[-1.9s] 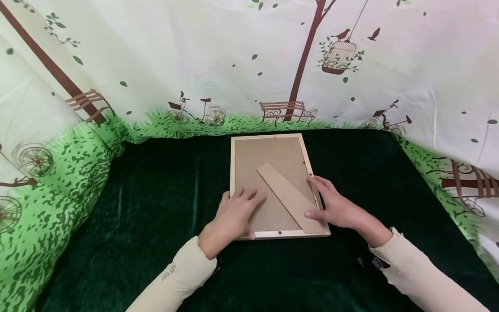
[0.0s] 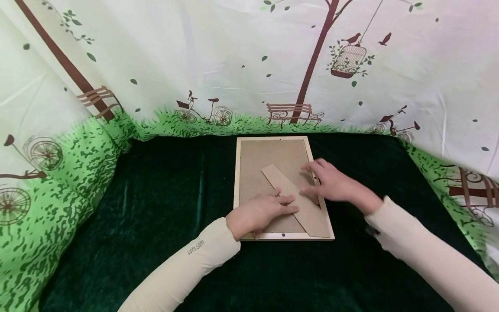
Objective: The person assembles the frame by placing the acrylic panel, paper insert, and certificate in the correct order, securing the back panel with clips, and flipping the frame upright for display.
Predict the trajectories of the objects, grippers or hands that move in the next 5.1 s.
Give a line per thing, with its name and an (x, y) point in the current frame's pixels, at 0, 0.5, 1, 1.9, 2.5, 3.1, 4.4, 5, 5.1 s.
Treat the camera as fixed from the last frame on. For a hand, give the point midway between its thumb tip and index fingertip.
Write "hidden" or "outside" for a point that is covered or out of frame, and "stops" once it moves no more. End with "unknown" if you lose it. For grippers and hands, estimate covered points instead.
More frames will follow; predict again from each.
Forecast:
left hand: (281, 224) (282, 225) (282, 226) (277, 222) (274, 222) (274, 221) (245, 166) stops
right hand: (306, 179) (286, 149) (285, 149) (284, 150) (291, 166) (314, 194) stops

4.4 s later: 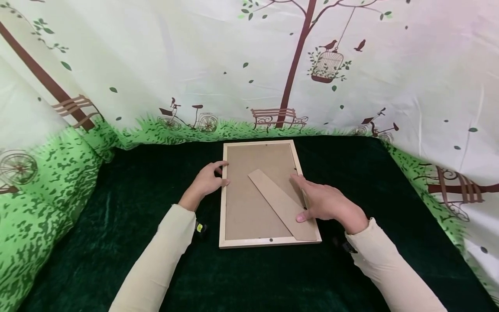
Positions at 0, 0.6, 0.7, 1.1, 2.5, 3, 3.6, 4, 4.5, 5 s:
wooden picture frame: (266, 191) (266, 191) (266, 191) (266, 191) (266, 191) (266, 191) (265, 191) (263, 190) (259, 175) (258, 168)
left hand: (232, 172) (232, 170) (232, 171) (230, 193) (229, 214) (228, 210) (230, 214) (225, 209) (222, 191) (231, 183)
right hand: (297, 197) (298, 197) (298, 198) (298, 198) (297, 199) (293, 204) (280, 204) (279, 197) (278, 185) (284, 176)

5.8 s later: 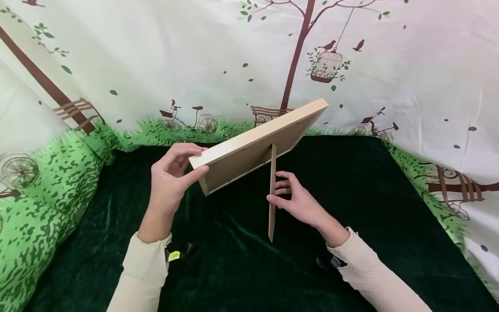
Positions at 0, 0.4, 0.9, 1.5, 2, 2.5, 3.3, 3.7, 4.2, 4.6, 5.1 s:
wooden picture frame: (257, 151) (256, 150) (258, 151) (258, 150) (259, 147) (255, 149) (251, 159) stops
left hand: (206, 158) (202, 162) (199, 168) (202, 166) (193, 148) (183, 130) (198, 111) (208, 104) (209, 170) (203, 195) (202, 183)
right hand: (278, 184) (316, 141) (327, 112) (325, 99) (333, 108) (336, 130) (311, 181) (290, 200) (298, 207) (298, 215) (281, 226)

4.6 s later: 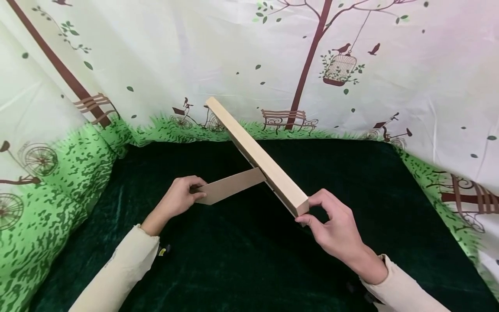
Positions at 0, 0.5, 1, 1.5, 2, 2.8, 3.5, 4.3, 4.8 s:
left hand: (210, 193) (210, 181) (212, 172) (238, 131) (250, 138) (247, 137) (231, 188) (232, 206) (224, 199)
right hand: (304, 217) (286, 226) (272, 224) (282, 224) (280, 227) (246, 223) (283, 156) (293, 135) (302, 138)

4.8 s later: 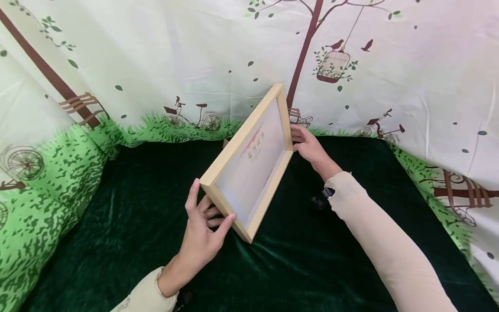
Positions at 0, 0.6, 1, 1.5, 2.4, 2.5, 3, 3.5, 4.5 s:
wooden picture frame: (252, 159) (254, 154) (258, 156) (260, 158) (268, 153) stops
left hand: (219, 199) (206, 172) (204, 171) (200, 168) (203, 153) (203, 148) (201, 137) (198, 137) (202, 142)
right hand: (296, 136) (309, 136) (316, 142) (321, 140) (333, 145) (333, 146) (335, 157) (335, 159) (335, 161)

